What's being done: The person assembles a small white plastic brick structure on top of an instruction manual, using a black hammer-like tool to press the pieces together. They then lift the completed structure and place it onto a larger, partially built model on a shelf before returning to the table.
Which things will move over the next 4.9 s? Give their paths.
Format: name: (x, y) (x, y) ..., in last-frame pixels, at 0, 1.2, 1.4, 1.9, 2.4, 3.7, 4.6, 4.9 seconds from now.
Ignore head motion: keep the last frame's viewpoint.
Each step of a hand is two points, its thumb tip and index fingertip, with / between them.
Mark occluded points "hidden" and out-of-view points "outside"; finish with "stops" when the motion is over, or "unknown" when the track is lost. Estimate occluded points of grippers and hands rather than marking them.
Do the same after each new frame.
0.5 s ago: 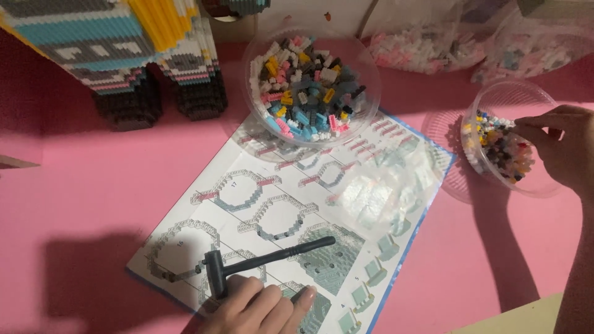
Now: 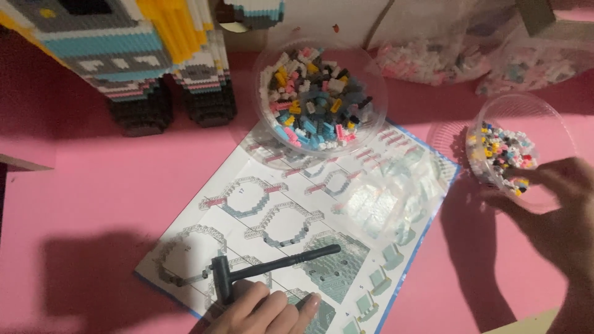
small clear plastic bowl of tiny mixed bricks: (518, 151) (439, 146) stops
left hand: (302, 296)/(320, 294) (307, 294)/(323, 293) (308, 293)/(324, 293) (305, 301)/(324, 294) (304, 297)/(322, 293) (317, 322)/(319, 294) (305, 294)/(305, 297) (302, 292)/(305, 297)
right hand: (487, 194)/(511, 171) (446, 160)/(444, 146) (438, 157)/(439, 140) (435, 146)/(432, 136) (392, 272)/(391, 255) (458, 165)/(465, 167) (454, 289)/(440, 280) (335, 319)/(339, 313)

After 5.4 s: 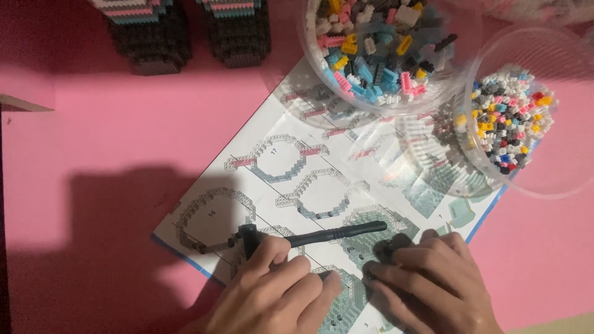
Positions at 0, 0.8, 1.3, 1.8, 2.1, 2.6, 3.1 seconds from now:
tiny dark gray brick: (367, 270) (358, 276) (344, 276) (343, 275) (342, 274) hidden hidden
left hand: (330, 271)/(331, 279) (323, 284)/(332, 269) (326, 276)/(332, 268) (326, 276)/(334, 269) (327, 272)/(332, 267) (331, 276)/(330, 272) (338, 294)/(362, 274)
right hand: (365, 287)/(372, 268) (364, 289)/(359, 278) (353, 286)/(346, 271) (349, 284)/(347, 271) (344, 282)/(346, 266) (348, 297)/(353, 268) (385, 263)/(391, 246)

